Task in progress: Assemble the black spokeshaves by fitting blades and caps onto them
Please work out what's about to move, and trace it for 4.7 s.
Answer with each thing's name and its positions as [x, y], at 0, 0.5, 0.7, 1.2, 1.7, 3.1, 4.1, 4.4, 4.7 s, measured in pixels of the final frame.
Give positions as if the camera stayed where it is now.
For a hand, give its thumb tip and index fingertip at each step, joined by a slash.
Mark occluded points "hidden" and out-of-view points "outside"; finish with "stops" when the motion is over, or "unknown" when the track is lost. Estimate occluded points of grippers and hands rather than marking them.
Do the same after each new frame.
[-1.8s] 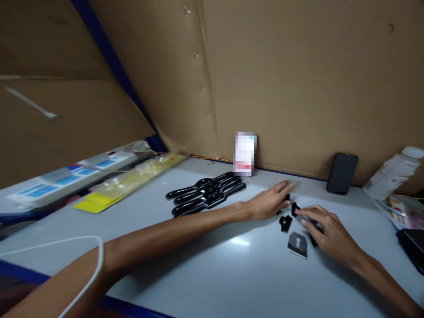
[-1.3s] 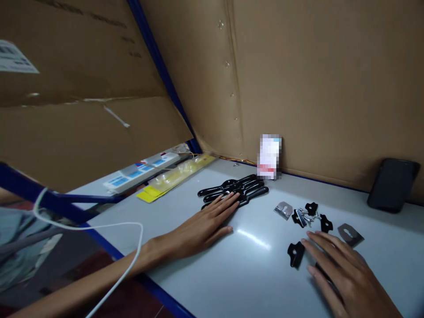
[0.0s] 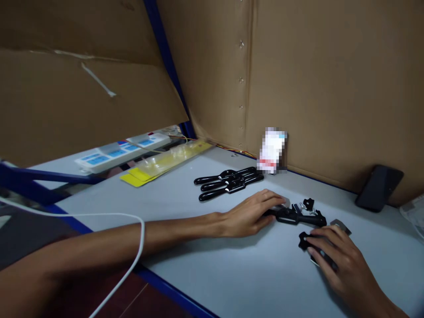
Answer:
black spokeshave body: [289, 216] [286, 222] [287, 232] [292, 234] stops
slotted steel blade: [316, 258] [316, 258] [316, 258] [316, 258] [316, 258] [307, 234] [293, 224] stops
black spokeshave cap: [305, 240] [302, 233] [303, 226] [304, 230] hidden hidden hidden hidden hidden
left hand: [276, 218]/[291, 205] [270, 222]/[286, 218] [270, 228]/[286, 228] [269, 227]/[284, 227] [268, 227]/[283, 226] [264, 230]/[285, 231] stops
right hand: [311, 248]/[302, 239] [304, 230]/[306, 238] [295, 222]/[295, 228] [309, 225]/[309, 231] [318, 221]/[311, 223] [311, 235]/[309, 229] [298, 223]/[294, 222] [299, 224]/[292, 223] [295, 225]/[292, 225]

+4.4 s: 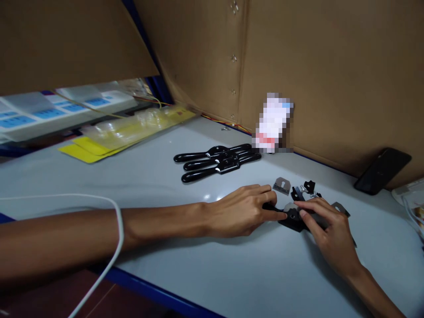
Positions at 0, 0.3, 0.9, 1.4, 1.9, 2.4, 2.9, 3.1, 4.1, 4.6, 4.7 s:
right hand: [302, 209]/[293, 207] [297, 210]/[293, 209] [297, 211]/[291, 211] [301, 212]/[292, 206] [293, 227]/[288, 197] [299, 219]/[297, 198] [298, 211]/[295, 213] [299, 211]/[295, 214] [357, 195]/[350, 198] [325, 206]/[316, 200] [319, 208]/[312, 200]

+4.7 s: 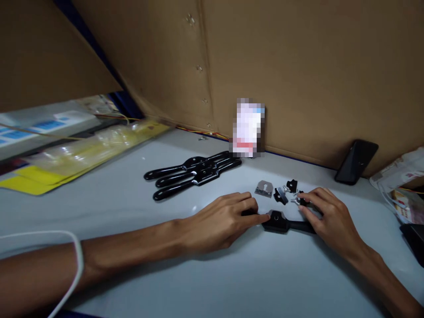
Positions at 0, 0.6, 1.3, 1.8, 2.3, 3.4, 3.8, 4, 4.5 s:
small silver screw: [295, 201] [296, 196] [278, 214] [274, 215] [276, 214] [278, 215] [277, 216] [277, 216] [278, 220]
left hand: [242, 219]/[272, 218] [243, 220]/[274, 218] [246, 222]/[275, 217] [251, 222]/[272, 226] [253, 223]/[269, 228] [256, 223]/[276, 217] [257, 224]/[274, 217] [257, 226]/[274, 219] [256, 230]/[276, 219]
right hand: [302, 204]/[296, 198] [301, 197]/[298, 200] [282, 212]/[280, 217] [278, 213]/[275, 220] [280, 210]/[277, 220] [279, 212]/[280, 222] [277, 212]/[279, 220] [281, 211]/[274, 207] [284, 213]/[273, 217]

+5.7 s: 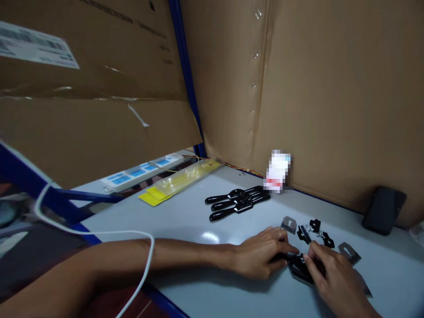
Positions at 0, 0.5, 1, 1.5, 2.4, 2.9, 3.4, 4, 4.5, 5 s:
left hand: [284, 265]/[302, 259] [284, 272]/[299, 263] [285, 271]/[302, 260] [286, 271]/[302, 260] [283, 269]/[300, 261] [280, 264]/[293, 265] [283, 263]/[294, 262] stops
right hand: [308, 252]/[309, 266] [305, 256]/[310, 268] [307, 255]/[308, 268] [308, 255]/[310, 269] [314, 253]/[313, 272] [316, 255]/[316, 272] [316, 267]/[312, 274] [311, 276]/[300, 277] [320, 265]/[313, 272] [321, 267]/[307, 255]

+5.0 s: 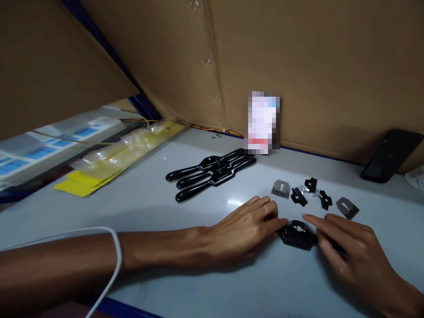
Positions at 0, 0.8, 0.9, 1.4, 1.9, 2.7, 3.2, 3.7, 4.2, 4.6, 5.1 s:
right hand: [321, 230]/[303, 219] [315, 241]/[296, 235] [317, 237]/[297, 229] [318, 235]/[296, 220] [321, 236]/[306, 242] [324, 225]/[312, 234] [321, 229]/[309, 236] [321, 229]/[307, 234] [321, 230]/[308, 235] [319, 230]/[302, 224] [318, 231]/[300, 224]

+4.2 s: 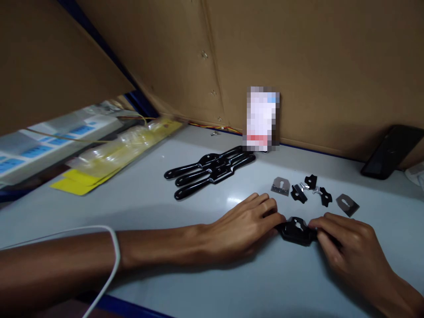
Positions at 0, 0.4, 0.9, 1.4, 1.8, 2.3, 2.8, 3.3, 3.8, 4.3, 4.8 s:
left hand: [270, 229]/[284, 225] [275, 228]/[295, 218] stops
right hand: [321, 227]/[308, 231] [319, 226]/[302, 221] [318, 227]/[300, 221] [321, 228]/[309, 232] [319, 227]/[304, 228] [319, 227]/[302, 222] [317, 232]/[296, 229] [317, 230]/[296, 229] [315, 232]/[294, 231] [323, 227]/[307, 218] [322, 242]/[318, 250]

